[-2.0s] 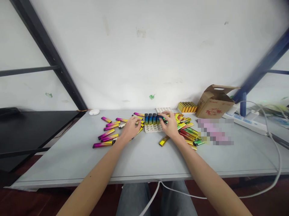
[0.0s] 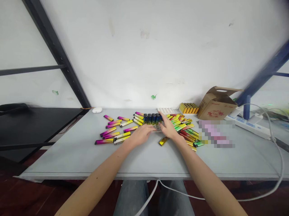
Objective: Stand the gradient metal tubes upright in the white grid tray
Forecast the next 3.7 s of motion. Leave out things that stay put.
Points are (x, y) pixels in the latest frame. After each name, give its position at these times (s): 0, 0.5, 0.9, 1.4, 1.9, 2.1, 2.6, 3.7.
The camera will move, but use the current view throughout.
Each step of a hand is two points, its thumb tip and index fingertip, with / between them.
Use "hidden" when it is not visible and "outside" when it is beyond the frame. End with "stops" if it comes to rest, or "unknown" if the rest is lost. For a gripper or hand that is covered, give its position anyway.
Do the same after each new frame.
magenta-gold gradient metal tube: (131, 129) (131, 129) (131, 129) (132, 125) (134, 121) (134, 119) (150, 120) (166, 120)
left hand: (149, 132)/(158, 132) (148, 131)/(156, 132) (148, 130)/(155, 131) (135, 124)/(138, 120) (135, 126)/(137, 121) (135, 120)/(137, 118) (150, 119)/(149, 117) (152, 128)/(153, 130)
right hand: (160, 123)/(159, 112) (162, 118)/(162, 112) (158, 122)/(159, 113) (160, 121)/(163, 111) (160, 120)/(162, 111) (162, 118)/(164, 110) (155, 122)/(153, 120) (166, 112)/(166, 121)

